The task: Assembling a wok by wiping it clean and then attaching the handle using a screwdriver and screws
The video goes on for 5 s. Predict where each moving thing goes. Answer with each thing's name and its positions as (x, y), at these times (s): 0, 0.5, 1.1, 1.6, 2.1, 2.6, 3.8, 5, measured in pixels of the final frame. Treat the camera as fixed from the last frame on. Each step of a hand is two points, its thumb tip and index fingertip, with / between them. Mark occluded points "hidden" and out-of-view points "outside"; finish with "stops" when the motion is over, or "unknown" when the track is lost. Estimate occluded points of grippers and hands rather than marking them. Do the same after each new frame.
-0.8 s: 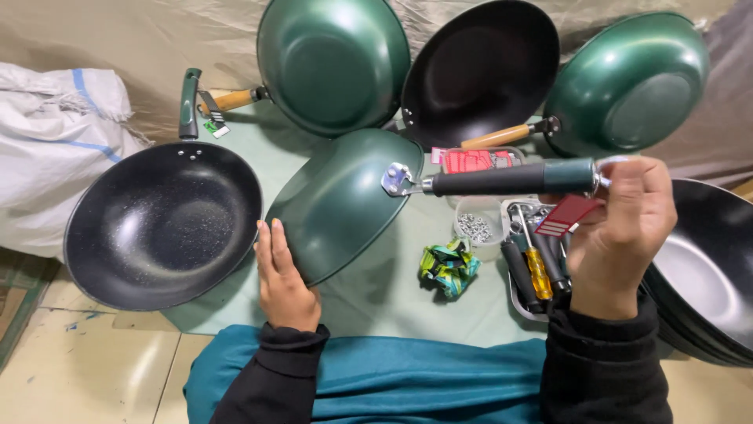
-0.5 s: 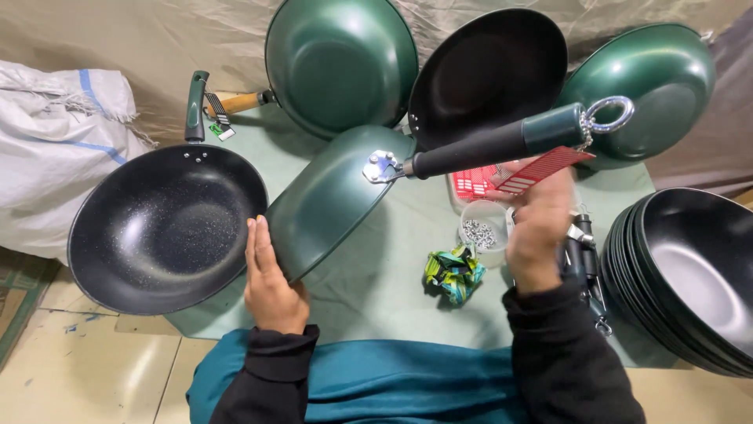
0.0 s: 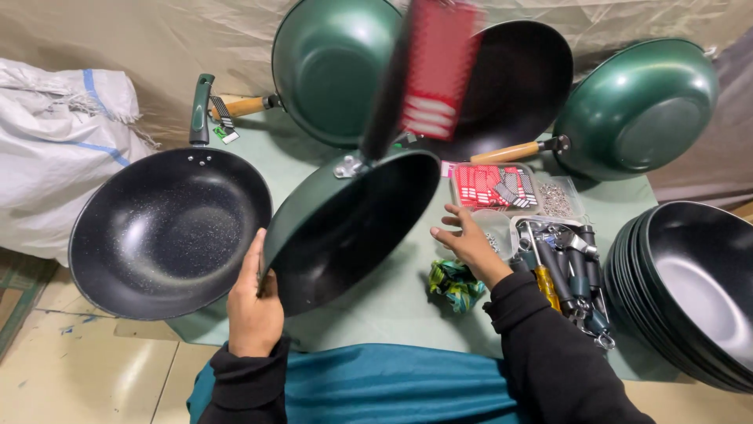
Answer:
green wok with black interior and long dark handle: (348, 228) (365, 225) (355, 218) (268, 222) (168, 200) (162, 218) (178, 228) (186, 229)
left hand: (270, 275)/(261, 230) (289, 278)/(291, 274) (336, 332)/(358, 351) (246, 325)/(286, 370) (126, 299)/(171, 333) (128, 303)/(163, 319) (148, 303)/(180, 336) (157, 303)/(188, 331)
right hand: (434, 230)/(445, 207) (457, 211)/(456, 199) (463, 217)/(455, 217) (388, 211)/(396, 230) (297, 190)/(308, 207) (270, 199)/(277, 211) (269, 200)/(278, 209) (276, 207)/(288, 223)

